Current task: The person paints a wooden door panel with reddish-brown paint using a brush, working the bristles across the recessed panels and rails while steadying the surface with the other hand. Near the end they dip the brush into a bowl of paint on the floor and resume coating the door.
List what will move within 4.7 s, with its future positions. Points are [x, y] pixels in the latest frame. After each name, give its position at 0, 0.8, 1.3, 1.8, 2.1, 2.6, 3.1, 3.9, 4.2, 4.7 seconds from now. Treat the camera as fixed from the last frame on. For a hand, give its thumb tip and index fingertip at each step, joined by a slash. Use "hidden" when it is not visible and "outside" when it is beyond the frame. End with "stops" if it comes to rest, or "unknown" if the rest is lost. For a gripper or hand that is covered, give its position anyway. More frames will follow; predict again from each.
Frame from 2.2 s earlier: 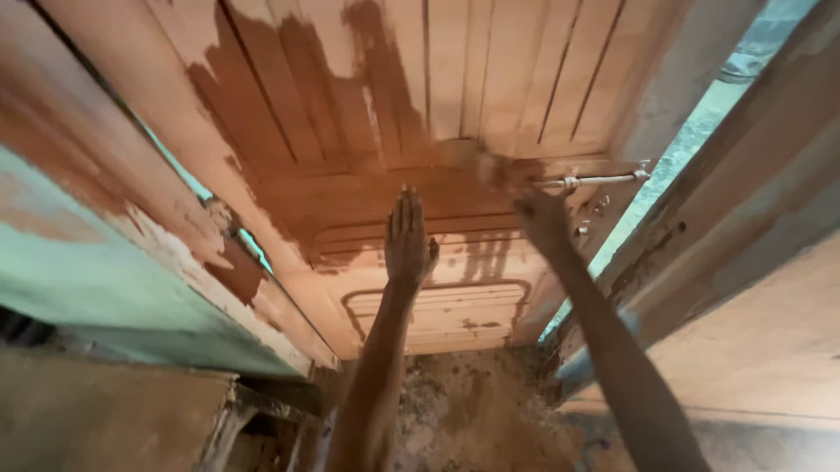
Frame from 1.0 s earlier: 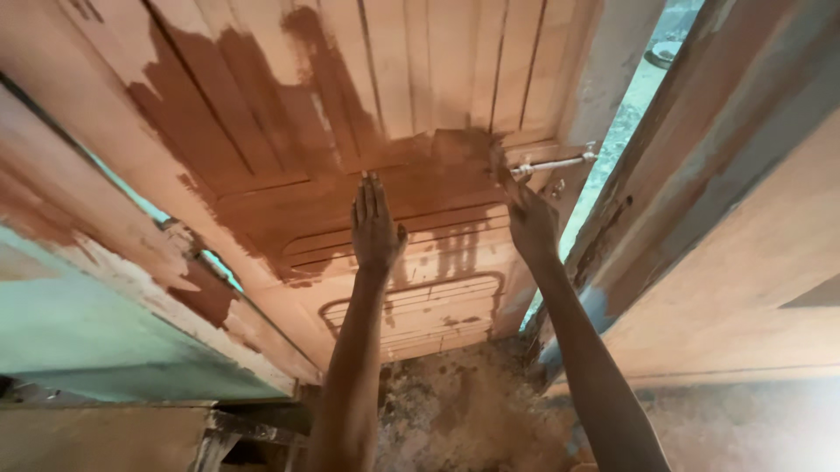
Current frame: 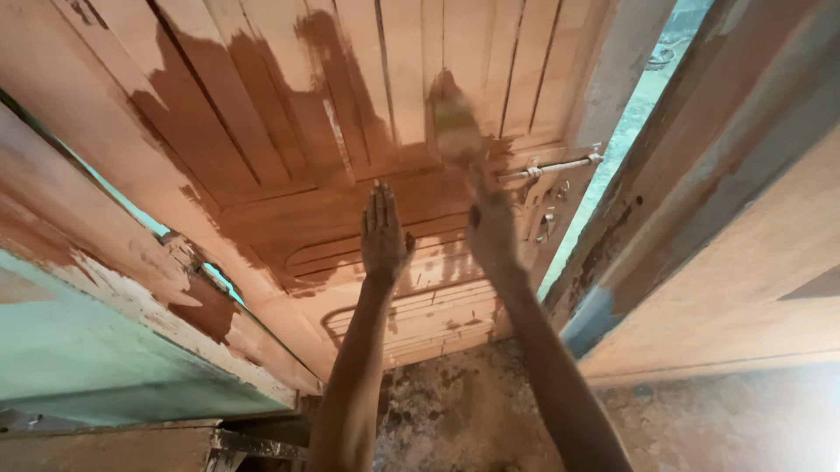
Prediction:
wooden-handled paintbrush: [465, 147] [440, 137] [405, 148] [411, 210] [407, 154] [441, 167] [456, 87] [485, 101] [476, 193] [494, 101]
left hand: [416, 227]/[386, 174] [405, 224]/[372, 169] [392, 215]/[371, 160] [372, 220]/[357, 162] [369, 177]/[353, 114] [386, 180]/[365, 118] [413, 176]/[387, 115] [440, 200]/[418, 144] [438, 197]/[417, 143] [426, 200]/[404, 145]
right hand: [474, 207]/[476, 154] [455, 197]/[450, 145] [431, 195]/[414, 149] [423, 253]/[415, 208] [427, 198]/[419, 158] [456, 221]/[454, 175] [469, 151]/[465, 97] [499, 163]/[493, 115] [487, 241]/[484, 197] [504, 161]/[505, 112]

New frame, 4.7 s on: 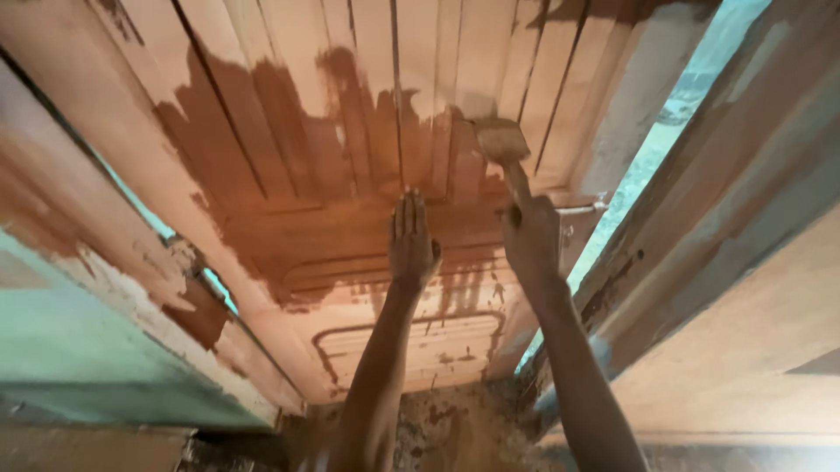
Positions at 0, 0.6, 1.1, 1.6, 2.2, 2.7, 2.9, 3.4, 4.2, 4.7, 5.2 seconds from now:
wooden-handled paintbrush: [507, 152] [530, 141] [498, 229] [501, 221] [532, 153] [525, 221] [414, 233] [493, 235] [389, 274] [482, 252] [444, 247]
left hand: [433, 237]/[417, 184] [440, 241]/[422, 187] [451, 243]/[431, 195] [441, 250]/[424, 202] [443, 252]/[424, 203] [408, 258]/[382, 214] [403, 257]/[362, 223] [404, 275]/[365, 244] [364, 291]/[325, 269] [369, 286]/[318, 259] [365, 277]/[315, 254]
right hand: [511, 209]/[515, 164] [528, 199]/[535, 158] [509, 265]/[505, 244] [503, 267]/[504, 228] [522, 213]/[528, 193] [502, 257]/[504, 251] [416, 265]/[416, 257] [488, 281]/[492, 270] [411, 308]/[415, 288] [465, 299]/[474, 282] [452, 289]/[460, 271]

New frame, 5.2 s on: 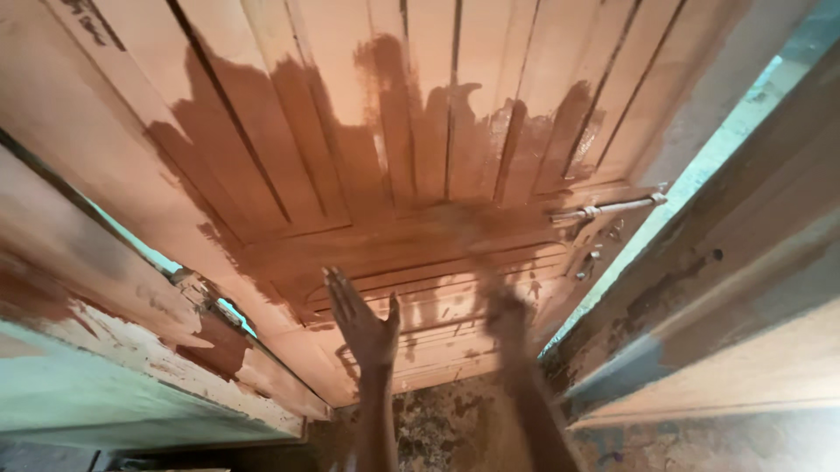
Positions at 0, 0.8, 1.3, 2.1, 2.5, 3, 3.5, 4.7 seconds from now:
wooden-handled paintbrush: [475, 246] [404, 284] [537, 252] [595, 267] [367, 310] [557, 258] [406, 249] [617, 212]
left hand: [396, 291]/[338, 270] [395, 313]/[338, 291] [406, 307]/[354, 282] [420, 315]/[376, 288] [379, 325]/[335, 294] [365, 315]/[332, 277] [345, 316]/[304, 280] [380, 254]/[339, 205]
right hand: [489, 293]/[495, 272] [431, 336]/[430, 311] [524, 307]/[531, 285] [580, 316]/[591, 298] [386, 347]/[382, 322] [546, 302]/[556, 282] [423, 299]/[426, 273] [612, 252]/[618, 229]

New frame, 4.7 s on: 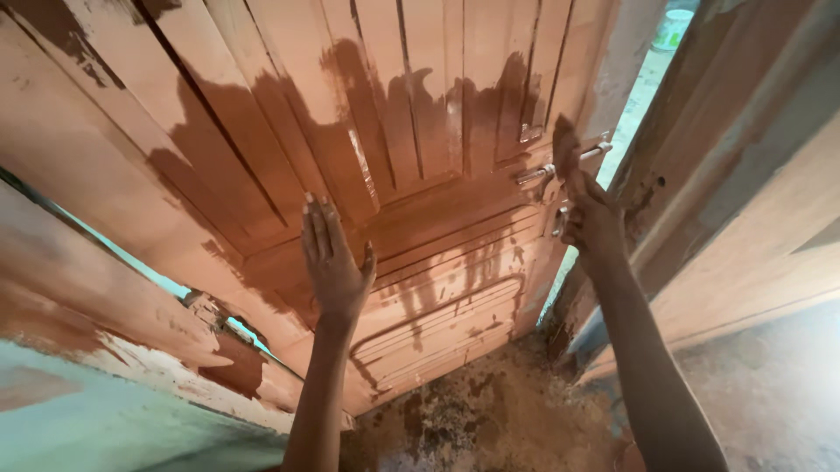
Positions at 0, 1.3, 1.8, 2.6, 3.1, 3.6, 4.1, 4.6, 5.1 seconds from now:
wooden-handled paintbrush: [568, 163] [424, 135] [437, 237] [448, 105] [434, 172] [438, 129] [435, 238] [441, 170] [449, 226]
left hand: [368, 240]/[324, 200] [399, 236]/[348, 203] [414, 246]/[364, 207] [419, 235]/[365, 201] [424, 241]/[373, 208] [420, 243]/[372, 212] [417, 245]/[364, 213] [416, 239]/[365, 209] [419, 274]/[367, 255]
right hand: [571, 198]/[573, 178] [448, 203]/[441, 178] [461, 267]/[452, 266] [470, 135]/[455, 92] [461, 229]/[459, 244] [463, 168]/[450, 135] [463, 268]/[452, 258] [472, 209]/[448, 193] [470, 287]/[468, 253]

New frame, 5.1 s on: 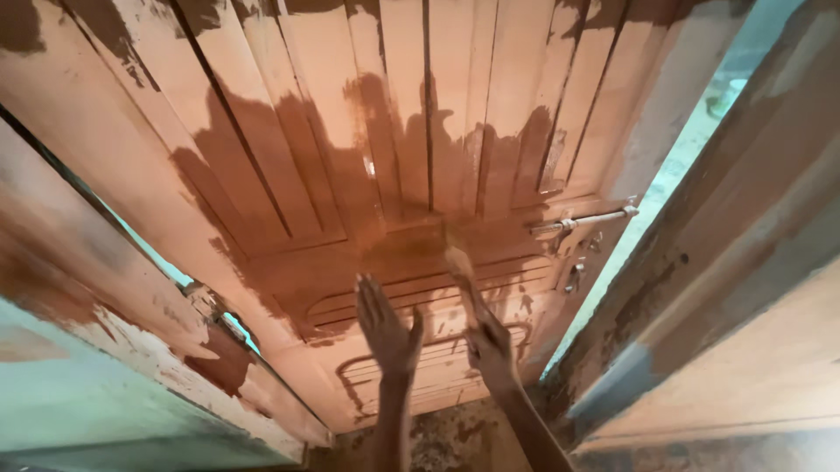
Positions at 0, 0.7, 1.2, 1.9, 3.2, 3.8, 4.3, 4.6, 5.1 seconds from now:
wooden-handled paintbrush: [458, 262] [609, 238] [429, 273] [576, 225] [546, 255] [512, 254] [592, 230] [510, 265] [568, 236]
left hand: [420, 305]/[371, 276] [428, 301]/[375, 280] [418, 299]/[361, 279] [541, 277]/[490, 244] [525, 277]/[483, 254] [507, 282]/[459, 262] [511, 291]/[472, 266] [507, 287]/[461, 264] [508, 291]/[461, 267]
right hand: [468, 329]/[472, 293] [608, 278]/[595, 284] [466, 316]/[456, 295] [604, 268]/[599, 256] [570, 278]/[575, 303] [533, 298]/[528, 285] [580, 279]/[579, 290] [542, 301]/[540, 301] [578, 294]/[576, 287]

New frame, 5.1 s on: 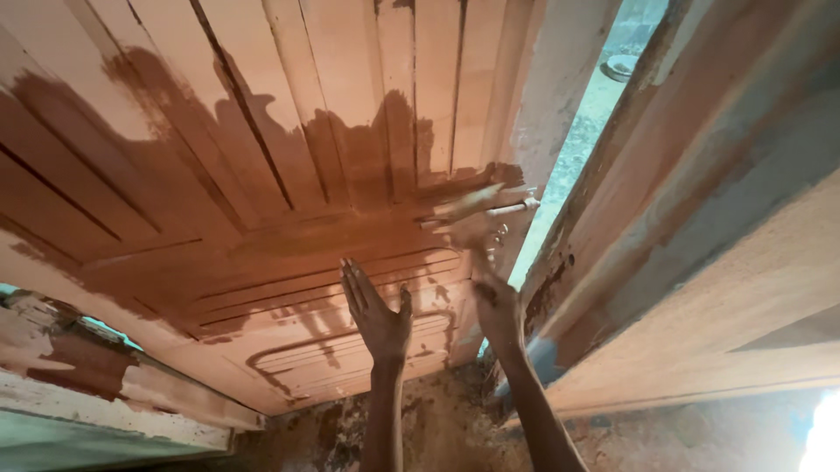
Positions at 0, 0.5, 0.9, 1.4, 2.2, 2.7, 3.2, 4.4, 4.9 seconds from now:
wooden-handled paintbrush: [472, 228] [522, 239] [492, 214] [496, 202] [507, 183] [468, 232] [496, 148] [503, 98] [448, 210]
left hand: [405, 288]/[353, 264] [410, 284]/[359, 260] [420, 283]/[371, 251] [438, 241]/[393, 196] [432, 247]/[388, 202] [442, 243]/[393, 193] [430, 248]/[387, 199] [438, 257]/[388, 211] [450, 249]/[413, 198]
right hand: [478, 290]/[479, 282] [518, 297]/[520, 286] [463, 256]/[484, 231] [498, 239]/[498, 210] [507, 228]/[514, 190] [475, 273]/[476, 266] [497, 224]/[507, 183] [524, 166]/[509, 164] [470, 239]/[461, 247]

